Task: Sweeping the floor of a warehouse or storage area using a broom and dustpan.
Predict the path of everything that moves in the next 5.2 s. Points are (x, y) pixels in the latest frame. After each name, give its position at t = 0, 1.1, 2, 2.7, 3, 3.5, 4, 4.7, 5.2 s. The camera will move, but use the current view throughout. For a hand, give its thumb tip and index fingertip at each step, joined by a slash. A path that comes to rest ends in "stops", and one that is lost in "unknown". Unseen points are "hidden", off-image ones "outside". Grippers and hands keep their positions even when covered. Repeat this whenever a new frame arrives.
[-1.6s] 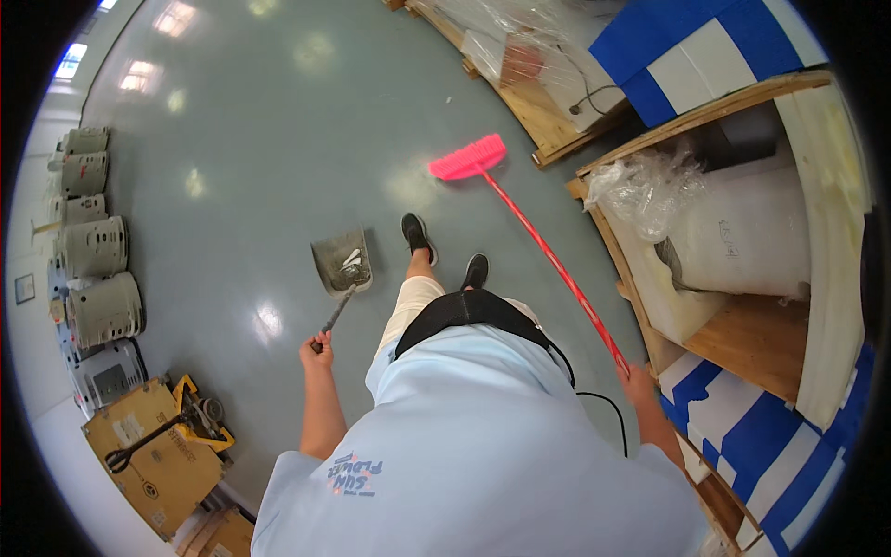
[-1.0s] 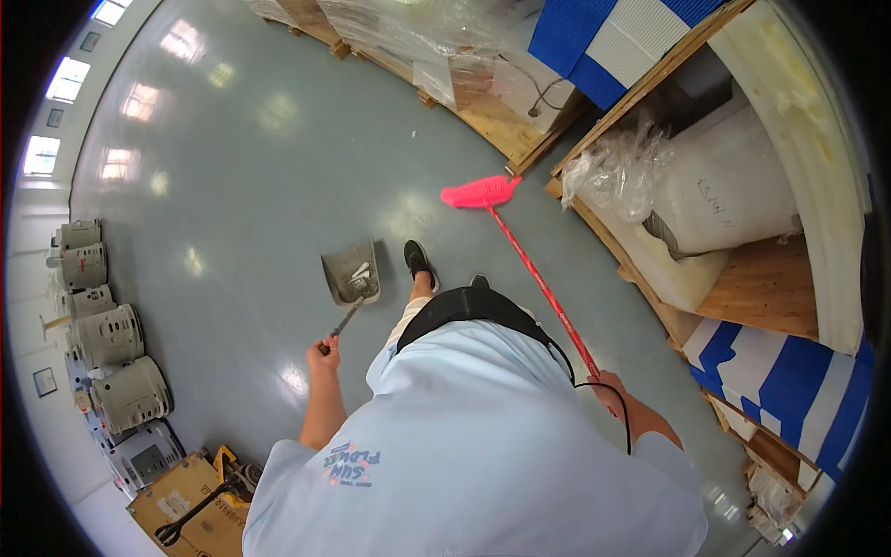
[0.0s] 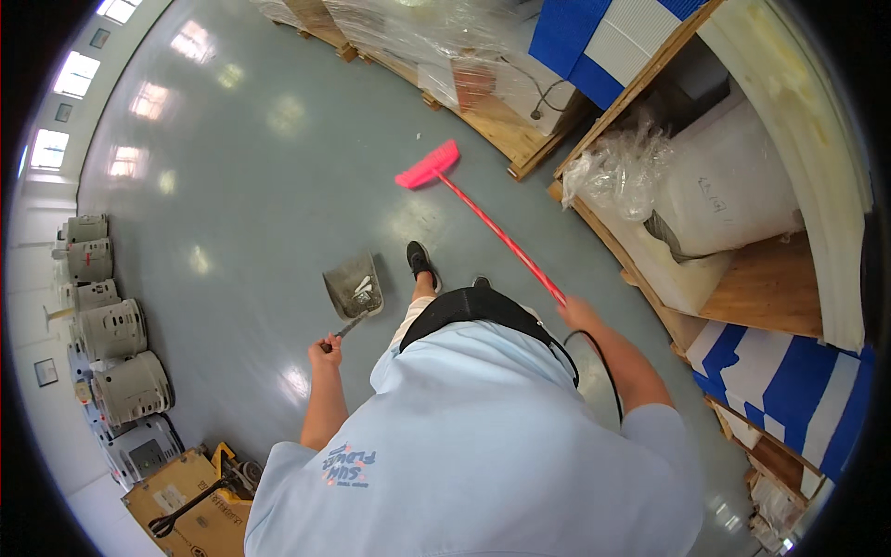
pink broom with red handle: (483, 216) (479, 155) (451, 211) (354, 139) (385, 190) (331, 167) (250, 157) (271, 141) (223, 157)
gray long-handled dustpan: (355, 290) (350, 308) (339, 277) (331, 310) (318, 308) (312, 291) (289, 286) (255, 295) (238, 272)
left hand: (323, 339)/(329, 339) (323, 367)/(329, 365) (323, 359)/(328, 358) (338, 367)/(341, 366) (331, 352)/(332, 353) (322, 335)/(323, 336) (309, 325)/(312, 325) (269, 331)/(269, 330) (258, 318)/(259, 318)
right hand: (563, 311)/(570, 309) (576, 233)/(582, 229) (564, 298)/(576, 296) (438, 180)/(455, 181) (520, 233)/(534, 232) (431, 182)/(444, 179) (319, 123)/(333, 115) (332, 87)/(345, 79) (278, 109)/(291, 104)

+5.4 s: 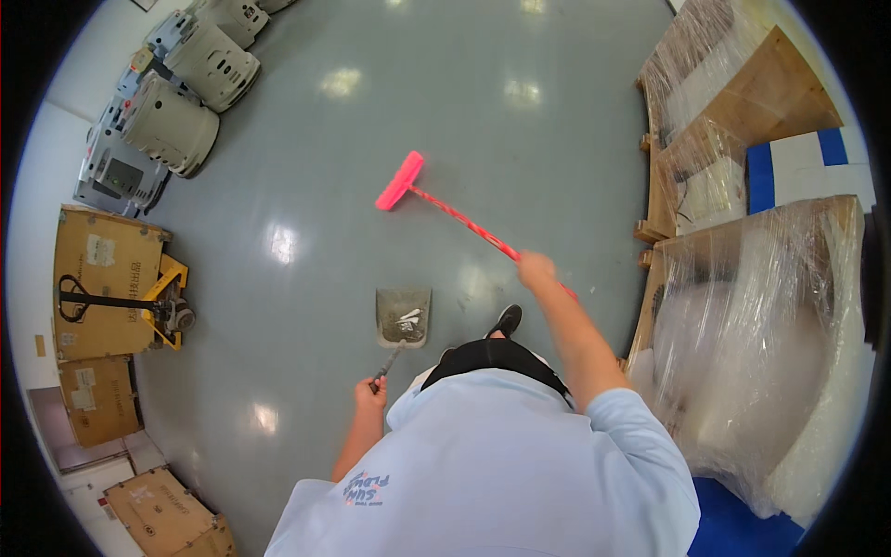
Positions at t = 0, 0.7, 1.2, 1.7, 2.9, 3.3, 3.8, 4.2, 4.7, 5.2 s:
pink broom with red handle: (462, 219) (571, 270) (555, 206) (461, 94) (593, 203) (595, 62) (590, 63) (623, 162) (628, 56) (639, 98)
gray long-handled dustpan: (402, 319) (414, 283) (420, 220) (440, 180) (482, 138) (515, 119) (510, 117) (519, 119) stops
left hand: (370, 380)/(372, 382) (380, 331)/(382, 334) (384, 268)/(385, 269) (396, 237)/(397, 238) (427, 159)/(427, 160) (458, 137)/(459, 137) stops
right hand: (521, 267)/(527, 266) (636, 377)/(639, 378) (619, 319)/(622, 327) (505, 121)/(510, 122) (603, 344)/(604, 351) (613, 117)/(616, 125) (609, 105)/(608, 112) (676, 241)/(676, 245) (638, 91)/(639, 100) (644, 139)/(642, 146)

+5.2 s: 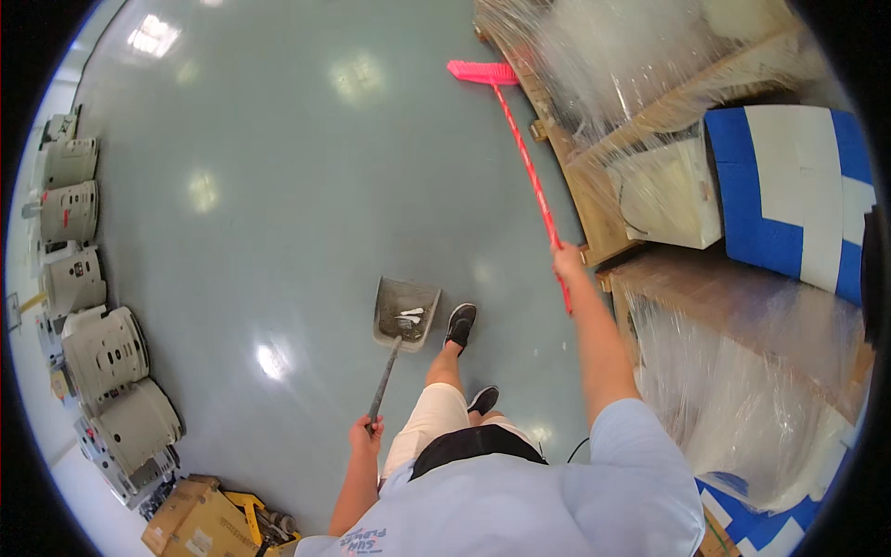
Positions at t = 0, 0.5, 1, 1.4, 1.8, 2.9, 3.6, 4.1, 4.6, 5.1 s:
pink broom with red handle: (526, 157) (536, 298) (564, 369) (560, 404) (555, 467) (586, 446) (584, 495) (605, 463) (511, 511) (508, 542)
gray long-handled dustpan: (405, 316) (411, 335) (413, 361) (415, 377) (424, 397) (450, 438) (473, 456) (497, 462) (485, 467) (478, 472)
left hand: (370, 417)/(373, 413) (362, 414)/(365, 416) (361, 417)/(362, 421) (370, 418)/(370, 422) (367, 431)/(371, 437) (378, 465)/(378, 469) (407, 472)/(407, 473) (440, 476)/(440, 477) (458, 475)/(462, 472) (443, 477)/(445, 475)
right hand: (557, 244)/(557, 248) (562, 431)/(563, 427) (567, 486)/(569, 479) (553, 486)/(548, 487) (547, 547)/(548, 542) (568, 509)/(566, 508) (547, 539)/(541, 540) (565, 498)/(579, 488) (484, 551)/(501, 539) outside

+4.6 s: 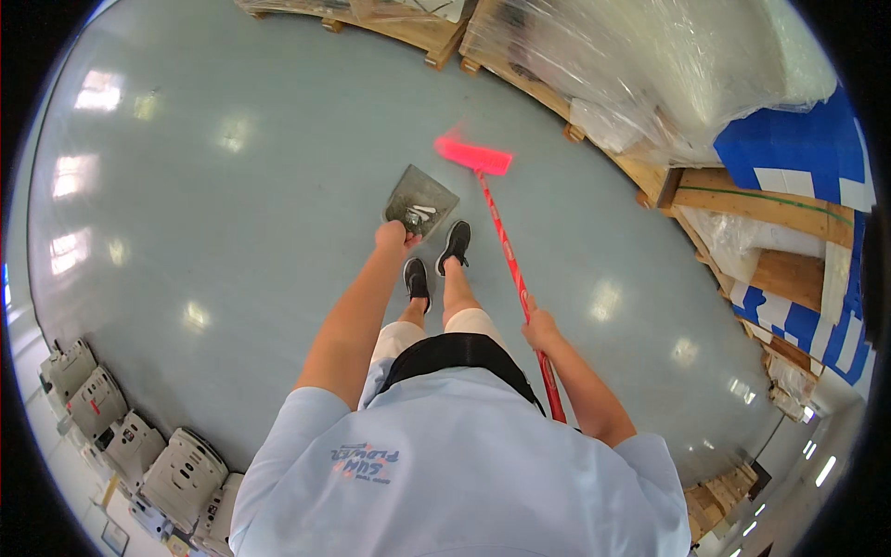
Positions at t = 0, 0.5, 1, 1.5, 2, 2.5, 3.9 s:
pink broom with red handle: (507, 248) (514, 264) (487, 213) (530, 264) (543, 271) (503, 318) (430, 246)
gray long-handled dustpan: (419, 203) (416, 211) (398, 216) (401, 216) (399, 227) (394, 238) (350, 278)
left hand: (402, 227)/(405, 225) (391, 239)/(392, 237) (375, 248)/(376, 248) (371, 247)/(371, 245) (366, 265)/(367, 265) (362, 268)/(363, 265) (334, 332)/(334, 334)
right hand: (531, 323)/(535, 294) (549, 342)/(552, 308) (516, 274)/(516, 249) (565, 337)/(566, 305) (552, 323)/(558, 297) (551, 390)/(551, 356) (468, 291)/(461, 265)

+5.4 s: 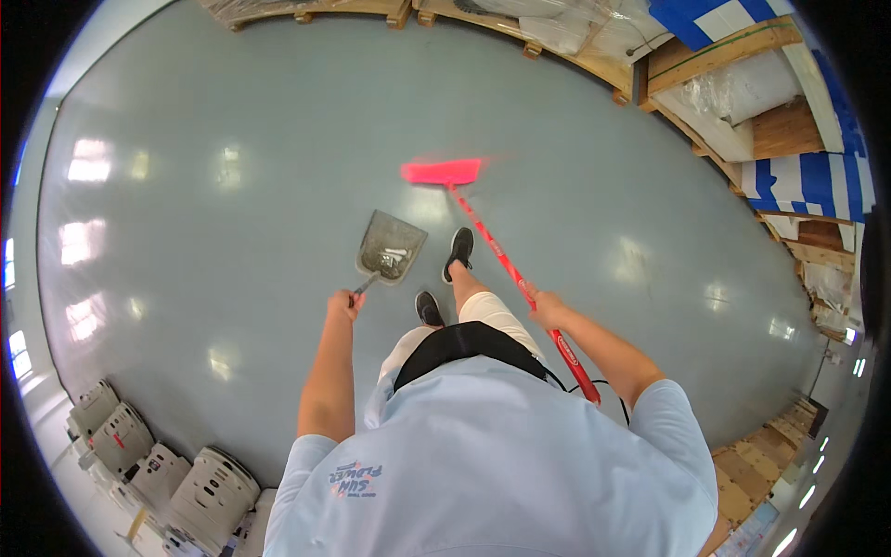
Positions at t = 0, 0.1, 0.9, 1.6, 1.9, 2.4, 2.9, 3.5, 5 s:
pink broom with red handle: (503, 258) (486, 278) (514, 311) (412, 254) (461, 183) (384, 141) (291, 154) (235, 167) (142, 135)
gray long-handled dustpan: (390, 249) (386, 252) (374, 282) (338, 285) (335, 259) (340, 289) (332, 292) (259, 285) (123, 247)
left hand: (352, 292)/(352, 293) (350, 293)/(350, 294) (345, 327)/(347, 327) (331, 341)/(331, 342) (348, 329)/(348, 330) (371, 337)/(373, 335) (370, 340)/(372, 337) (296, 319)/(297, 318) (131, 284)/(132, 282)
right hand: (536, 310)/(531, 281) (529, 329)/(523, 299) (526, 347)/(528, 323) (488, 292)/(472, 259) (597, 231)/(598, 225) (502, 135)/(500, 129) (372, 133)/(364, 129) (297, 138)/(298, 137) (158, 133)/(163, 134)

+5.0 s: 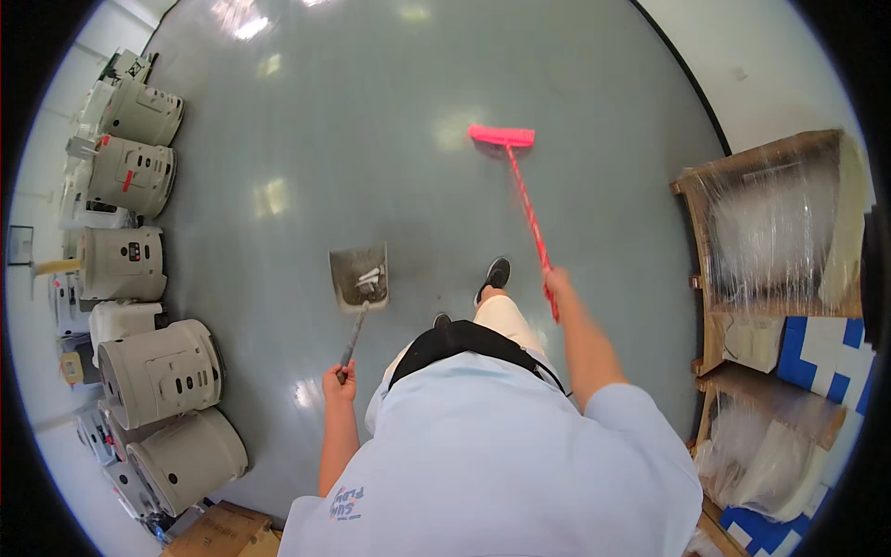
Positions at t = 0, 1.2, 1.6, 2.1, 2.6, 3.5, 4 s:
pink broom with red handle: (528, 206) (549, 114) (567, 86) (583, 134) (617, 69) (648, 78) (549, 18)
gray long-handled dustpan: (359, 280) (417, 153) (410, 115) (461, 89) (490, 83) (523, 59) (479, 90)
left hand: (340, 365)/(343, 366) (360, 209)/(361, 212) (366, 159)/(367, 160) (408, 125)/(409, 126) (435, 103)/(437, 103) (473, 75)/(476, 75) (459, 112)/(461, 111)
right hand: (548, 269)/(546, 275) (564, 165)/(563, 175) (602, 167)/(603, 176) (609, 214)/(609, 222) (645, 136)/(646, 148) (669, 132)/(670, 142) (612, 47)/(613, 51)

